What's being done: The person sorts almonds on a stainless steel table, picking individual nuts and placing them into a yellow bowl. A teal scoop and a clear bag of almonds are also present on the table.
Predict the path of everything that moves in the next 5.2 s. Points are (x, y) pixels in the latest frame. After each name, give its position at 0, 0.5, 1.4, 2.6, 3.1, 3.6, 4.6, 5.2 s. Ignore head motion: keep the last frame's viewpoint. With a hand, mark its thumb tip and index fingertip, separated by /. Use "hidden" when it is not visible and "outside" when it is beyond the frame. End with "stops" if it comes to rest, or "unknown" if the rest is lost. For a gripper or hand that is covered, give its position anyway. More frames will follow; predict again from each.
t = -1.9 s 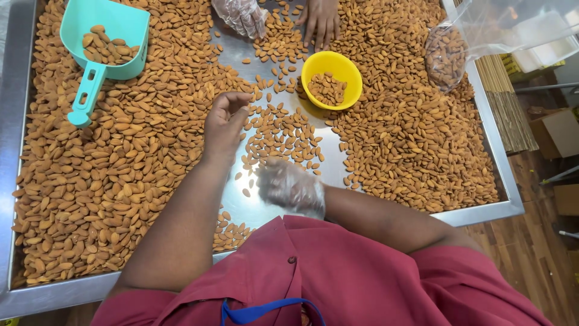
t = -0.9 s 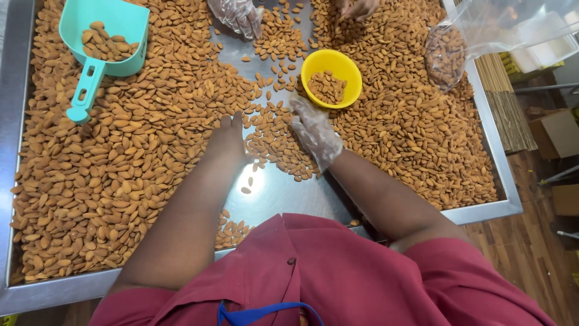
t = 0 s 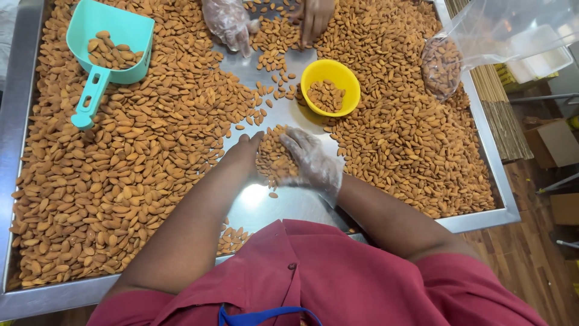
handful of almonds: (276, 157) (292, 144) (282, 158) (275, 147) (274, 144) (271, 139) (260, 150) (318, 152)
left hand: (263, 181)/(260, 134) (290, 165)/(286, 130) (262, 150)/(263, 142) (267, 146)/(275, 120) (254, 139)/(245, 125) (262, 147)/(253, 129) (258, 138)/(256, 123) (255, 142)/(256, 131)
right hand: (274, 185)/(277, 135) (311, 160)/(288, 120) (329, 197)/(317, 186) (294, 143)/(290, 133) (263, 216)/(267, 209) (272, 158)/(269, 151) (284, 144)/(281, 138) (352, 111)/(334, 120)

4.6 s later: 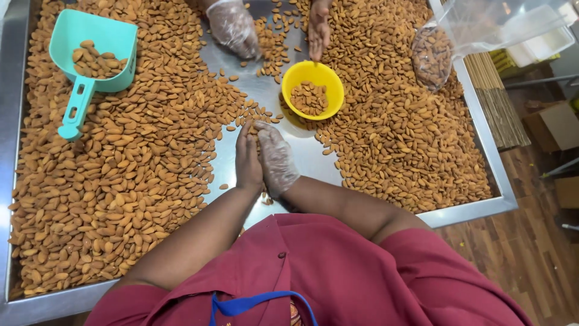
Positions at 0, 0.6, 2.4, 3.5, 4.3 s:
handful of almonds: (257, 145) (312, 144) hidden hidden hidden
left hand: (254, 133)/(252, 120) (251, 138)/(252, 127) (244, 127)/(239, 121) (247, 129)/(244, 123) (233, 127)/(218, 124)
right hand: (279, 137)/(276, 132) (343, 103)/(326, 112) (333, 204)/(319, 176) (306, 181)/(298, 163) (288, 176)/(289, 144)

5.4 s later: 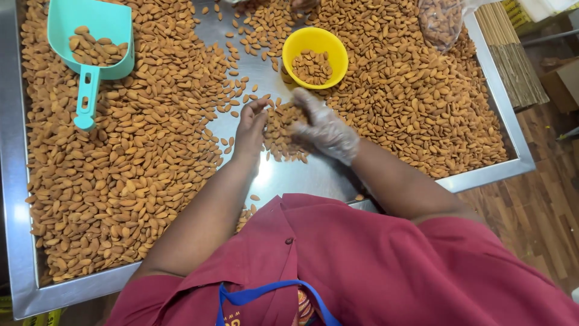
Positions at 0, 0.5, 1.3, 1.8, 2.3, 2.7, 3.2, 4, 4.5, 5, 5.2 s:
left hand: (264, 115)/(266, 105) (268, 157)/(255, 123) (271, 166)/(256, 124) (276, 131)/(275, 99) (225, 108)/(224, 98) (222, 107)/(221, 99) (227, 107)/(225, 98) (234, 109)/(229, 101) (268, 117)/(259, 102) (259, 110)/(268, 102) (260, 111)/(270, 109)
right hand: (288, 131)/(290, 94) (320, 163)/(320, 128) (302, 173)/(304, 121) (294, 122)/(284, 93) (303, 110)/(300, 104) (308, 106)/(304, 93) (302, 107)/(300, 99) (312, 96)/(309, 89) (268, 102)/(269, 94) (257, 195)/(247, 194) (265, 164)/(262, 146)

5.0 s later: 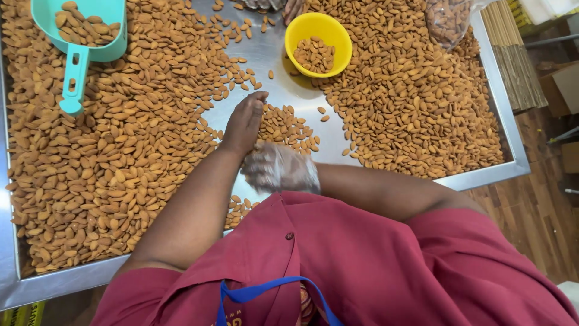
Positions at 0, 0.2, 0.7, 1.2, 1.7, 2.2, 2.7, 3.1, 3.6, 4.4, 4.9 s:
handful of almonds: (284, 129) (281, 116) (266, 119) (290, 107) (255, 131) (255, 131) (255, 131) (255, 131) (255, 131) (255, 131) (266, 141)
left hand: (257, 101)/(266, 93) (257, 101)/(268, 100) (256, 103)/(258, 96) (259, 115)/(278, 99) (195, 103)/(206, 91) (190, 100)/(200, 92) (190, 100)/(202, 91) (187, 99)/(200, 92) (187, 99)/(200, 91) (188, 101)/(201, 94) (239, 93)/(237, 85)
right hand: (253, 188)/(243, 187) (262, 156)/(259, 137) (265, 134)/(276, 100) (321, 69)/(300, 83) (353, 53)/(336, 60) (303, 84)/(303, 84) (279, 134)/(280, 139) (274, 136)/(274, 141) (270, 150)/(270, 149) (288, 97)/(293, 92) (247, 104)/(248, 84)

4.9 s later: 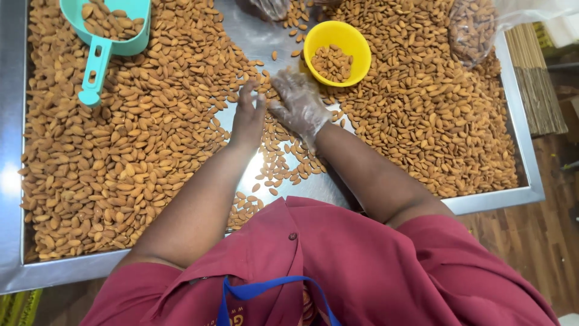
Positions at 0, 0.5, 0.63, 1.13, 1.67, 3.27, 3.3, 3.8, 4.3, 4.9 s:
handful of almonds: (282, 140) (302, 127) (307, 121) (291, 120) (326, 106) (301, 114) (300, 116) (292, 126) stops
left hand: (258, 92)/(256, 84) (262, 92)/(276, 96) (269, 93)/(279, 97) (281, 103)/(278, 95) (271, 99)/(291, 86) (286, 111)/(290, 106) (282, 109)/(286, 104) (306, 156)/(289, 101) (301, 149)/(273, 90) (296, 133)/(292, 100)
right hand: (264, 104)/(266, 84) (263, 185)/(261, 179) (274, 150)/(282, 151) (280, 125)/(286, 105) (356, 79)/(331, 83) (310, 137)/(313, 126) (309, 135)/(309, 120) (304, 104)/(298, 93) (265, 73)/(260, 80) (279, 149)/(289, 105)

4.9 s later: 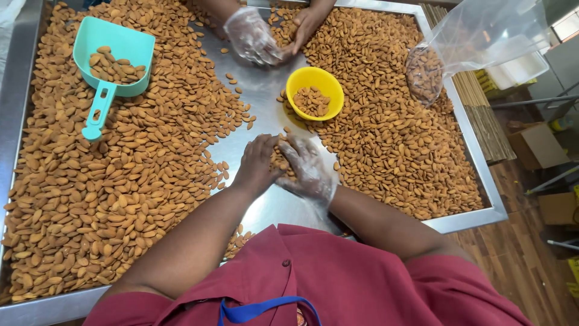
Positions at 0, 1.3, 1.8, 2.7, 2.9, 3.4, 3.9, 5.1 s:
handful of almonds: (281, 158) (277, 146) stops
left hand: (284, 167)/(279, 138) (247, 138)/(246, 130) (262, 230)/(265, 228) (241, 181)/(238, 144) (235, 176)/(233, 141) (229, 178)/(231, 154) (232, 177)/(232, 151) (242, 178)/(241, 150)
right hand: (270, 182)/(277, 142) (355, 104)/(331, 101) (304, 224)/(297, 231) (341, 129)/(330, 133) (350, 133)/(332, 128) (324, 138)/(320, 133) (321, 137)/(320, 136) (300, 154)/(298, 153)

